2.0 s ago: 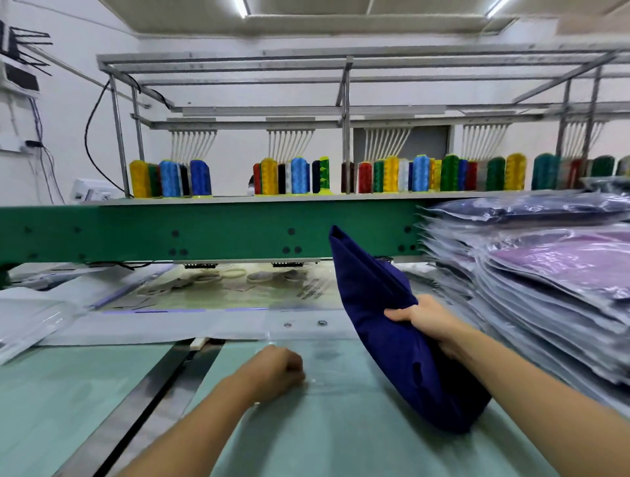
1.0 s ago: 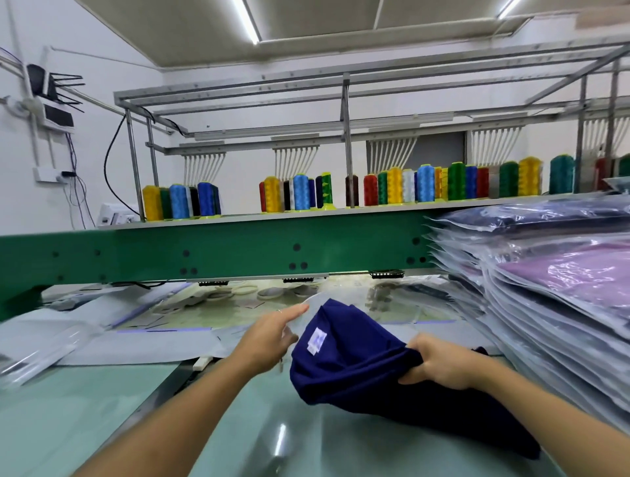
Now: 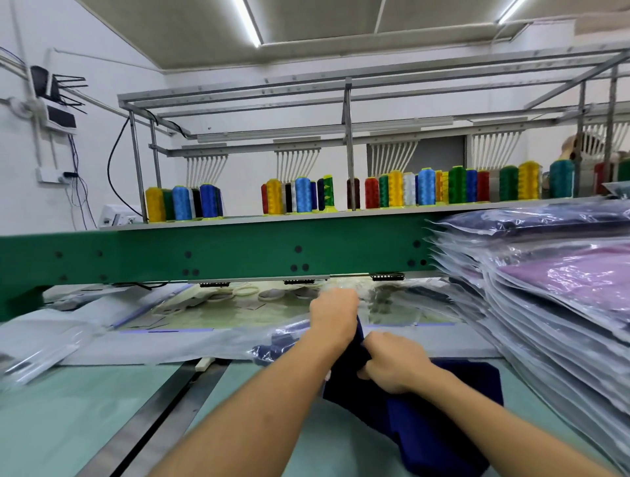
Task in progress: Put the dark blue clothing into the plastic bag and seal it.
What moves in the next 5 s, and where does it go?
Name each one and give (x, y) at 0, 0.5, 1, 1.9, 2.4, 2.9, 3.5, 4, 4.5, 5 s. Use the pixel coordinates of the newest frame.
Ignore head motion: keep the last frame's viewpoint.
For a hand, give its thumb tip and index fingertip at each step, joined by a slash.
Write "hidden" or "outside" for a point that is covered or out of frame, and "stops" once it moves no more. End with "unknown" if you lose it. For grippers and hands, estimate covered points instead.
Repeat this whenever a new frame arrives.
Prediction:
dark blue folded garment: (399, 398) (391, 381) (368, 353) (347, 355) (348, 361) (349, 369) (344, 387) (347, 388) (346, 374) (343, 375)
clear plastic zip bag: (300, 334) (353, 309) (357, 310) (346, 349) (347, 357) (348, 371) (344, 392) (347, 391) (346, 372) (342, 374)
left hand: (343, 311)/(350, 308) (336, 327)/(350, 283) (318, 360)/(334, 319) (301, 410)/(313, 366) (302, 396)/(297, 395) (273, 415)/(283, 410) (266, 433)/(269, 452) (278, 358)/(277, 346) (332, 331)/(327, 314) (310, 342)/(281, 335)
right hand: (362, 368)/(368, 358) (378, 356)/(377, 351) (368, 320)/(374, 320) (346, 369)/(356, 347) (405, 410)/(398, 401) (437, 425)/(432, 417) (422, 413)/(452, 450) (395, 341)/(398, 345) (335, 328)/(331, 315) (358, 334)/(377, 324)

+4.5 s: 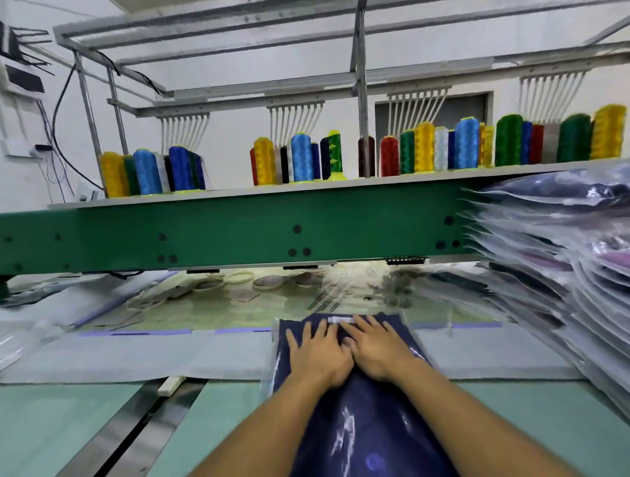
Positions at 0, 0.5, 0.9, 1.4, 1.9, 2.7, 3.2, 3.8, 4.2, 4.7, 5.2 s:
dark blue folded garment: (362, 398) (358, 400) (358, 420) (354, 429) (346, 450) (370, 459) (345, 445) (349, 443) (351, 426) (341, 317) (397, 248)
clear plastic zip bag: (362, 398) (358, 400) (358, 422) (355, 433) (346, 456) (370, 463) (345, 445) (349, 443) (351, 426) (341, 317) (397, 248)
left hand: (343, 340)/(335, 315) (313, 356)/(275, 343) (319, 379)/(288, 347) outside/(286, 423) outside/(245, 464) outside (222, 456)/outside (168, 433)/(216, 456) (366, 437)/(322, 431) (321, 329)/(315, 312) (363, 237)/(372, 229)
right hand: (346, 335)/(341, 316) (377, 344)/(402, 328) (398, 370)/(409, 337) outside/(398, 429) outside outside outside outside outside (430, 357)/(426, 373) (467, 311)/(467, 315)

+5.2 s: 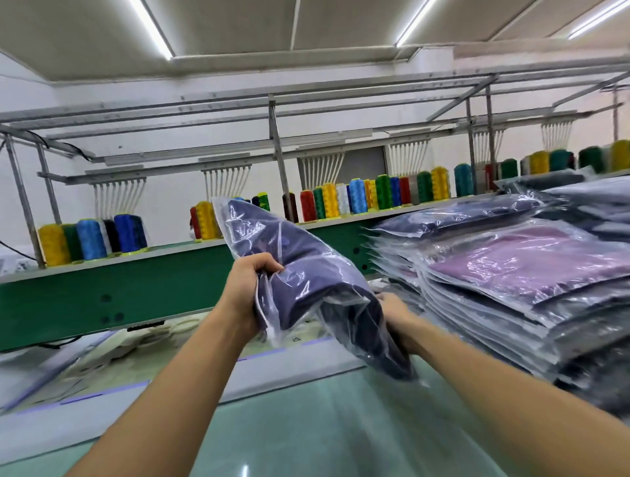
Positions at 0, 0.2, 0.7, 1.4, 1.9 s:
dark blue folded garment: (310, 277) (331, 248) (495, 240) (553, 266) (544, 264)
clear plastic zip bag: (310, 277) (331, 248) (495, 240) (553, 266) (544, 264)
left hand: (286, 275)/(290, 271) (288, 248)/(291, 248) (418, 234)/(420, 233) (464, 253)/(434, 216) (528, 239)/(478, 242)
right hand: (361, 310)/(363, 313) (387, 257)/(397, 246) (540, 206)/(552, 190) (587, 224)/(583, 203) (554, 229)/(551, 228)

